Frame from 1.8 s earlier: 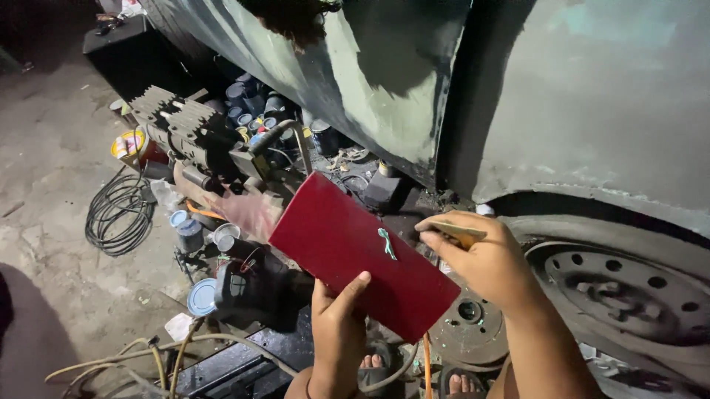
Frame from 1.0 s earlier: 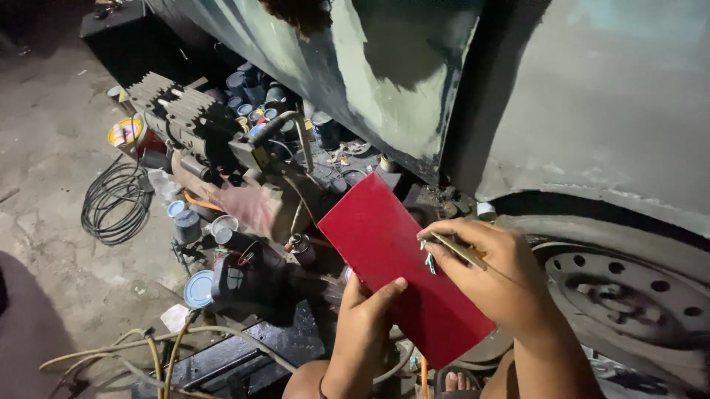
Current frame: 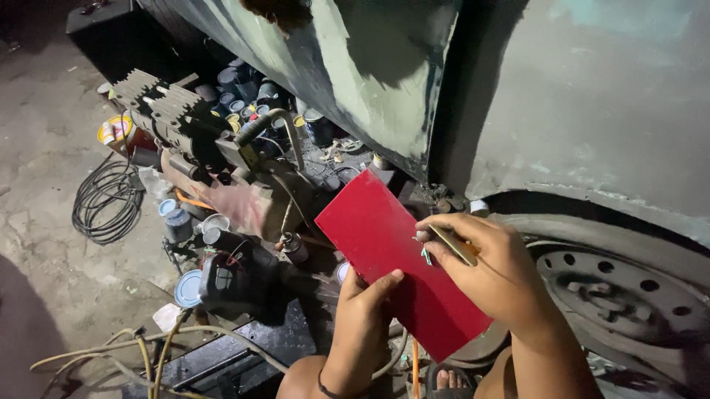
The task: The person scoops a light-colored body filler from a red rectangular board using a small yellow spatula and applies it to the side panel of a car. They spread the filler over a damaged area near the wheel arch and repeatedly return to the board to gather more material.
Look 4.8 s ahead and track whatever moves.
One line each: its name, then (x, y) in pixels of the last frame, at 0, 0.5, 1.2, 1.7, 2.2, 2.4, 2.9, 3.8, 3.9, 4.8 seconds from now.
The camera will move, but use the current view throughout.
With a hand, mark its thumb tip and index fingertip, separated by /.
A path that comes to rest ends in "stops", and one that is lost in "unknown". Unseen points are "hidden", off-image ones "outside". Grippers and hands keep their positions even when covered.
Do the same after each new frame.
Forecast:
red rectangular board: (403, 266) (414, 265) (395, 273) (385, 271) (401, 269) (408, 264) (416, 266) (381, 270) (383, 270) (403, 261)
small yellow spatula: (454, 245) (459, 240) (432, 256) (446, 250) (445, 258) (456, 253) (460, 250) (417, 278) (418, 276) (436, 261)
left hand: (398, 273)/(389, 256) (406, 270)/(395, 250) (390, 280)/(380, 261) (379, 281)/(370, 265) (396, 275)/(385, 260) (403, 271)/(393, 257) (411, 272)/(401, 254) (380, 278)/(373, 262) (382, 278)/(372, 262) (403, 267)/(391, 251)
right hand: (428, 245)/(420, 225) (435, 252)/(430, 225) (405, 258)/(402, 243) (411, 254)/(409, 249) (430, 247)/(409, 234) (429, 252)/(418, 245) (437, 247)/(427, 239) (413, 270)/(391, 247) (403, 271)/(389, 248) (421, 252)/(421, 238)

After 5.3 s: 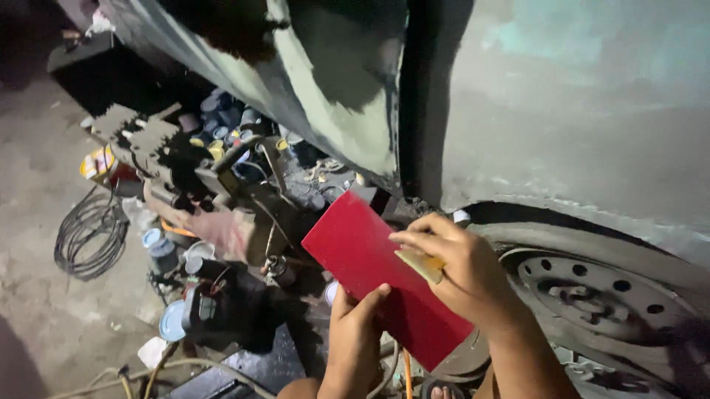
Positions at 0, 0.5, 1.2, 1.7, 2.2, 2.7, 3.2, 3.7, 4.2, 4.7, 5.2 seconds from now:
red rectangular board: (388, 279) (369, 285) (367, 286) (378, 280) (384, 267) (384, 272) (353, 279) (349, 281) (355, 283) (358, 282) (349, 273)
small yellow spatula: (422, 265) (402, 281) (401, 280) (442, 263) (442, 257) (462, 250) (427, 264) (453, 253) (450, 257) (444, 258) (453, 244)
left hand: (385, 288)/(374, 270) (364, 292)/(350, 264) (363, 293)/(352, 270) (370, 288)/(359, 270) (386, 285)/(370, 261) (381, 283)/(366, 261) (348, 290)/(338, 270) (343, 292)/(335, 274) (350, 294)/(341, 273) (352, 293)/(342, 275) (349, 276)/(335, 263)
right hand: (400, 257)/(391, 233) (388, 275)/(374, 263) (377, 271)/(366, 254) (411, 256)/(405, 243) (414, 254)/(410, 244) (435, 241)/(435, 236) (406, 249)/(389, 237) (403, 274)/(405, 222) (411, 254)/(402, 237) (408, 252)/(403, 225) (426, 238)/(428, 258)

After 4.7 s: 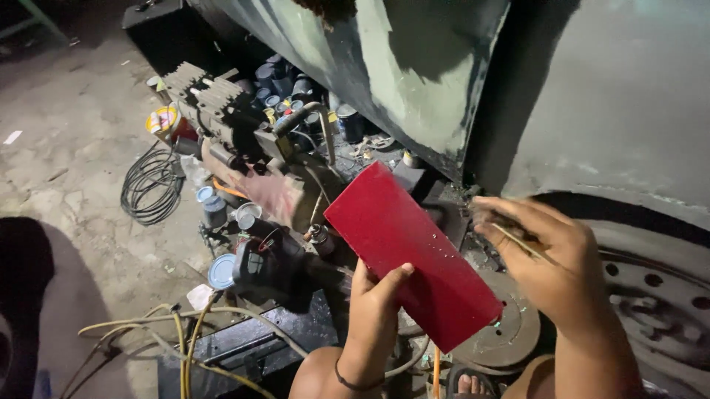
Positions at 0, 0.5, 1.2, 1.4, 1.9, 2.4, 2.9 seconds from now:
red rectangular board: (413, 257) (406, 246) (408, 251) (410, 256) (372, 241) (399, 265) (392, 253)
small yellow spatula: (519, 242) (530, 229) (445, 229) (446, 231) (457, 268) (443, 240) (452, 230)
left hand: (406, 267)/(395, 248) (408, 249)/(391, 235) (409, 261)/(407, 249) (406, 262)/(401, 249) (373, 254)/(366, 237) (399, 261)/(395, 250) (387, 255)/(386, 243)
right hand: (478, 231)/(477, 203) (500, 220)/(498, 240) (451, 238)/(457, 211) (454, 239)/(458, 213) (462, 269)/(461, 247) (450, 244)/(446, 223) (457, 236)/(457, 213)

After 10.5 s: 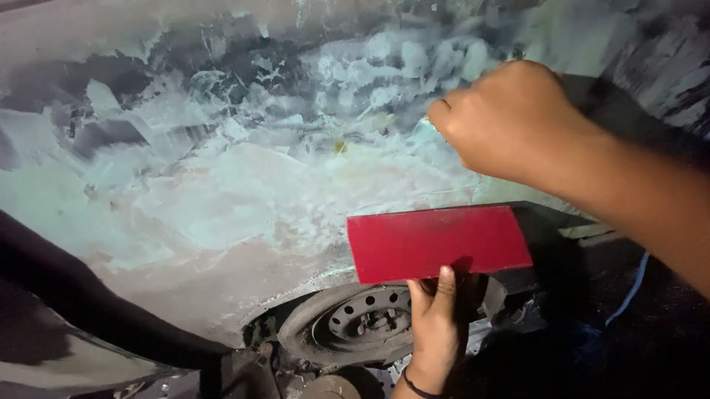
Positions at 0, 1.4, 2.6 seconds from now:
small yellow spatula: (429, 120) (419, 133) hidden
right hand: (484, 124)/(472, 128) (479, 132)/(465, 144) (457, 143)/(449, 152)

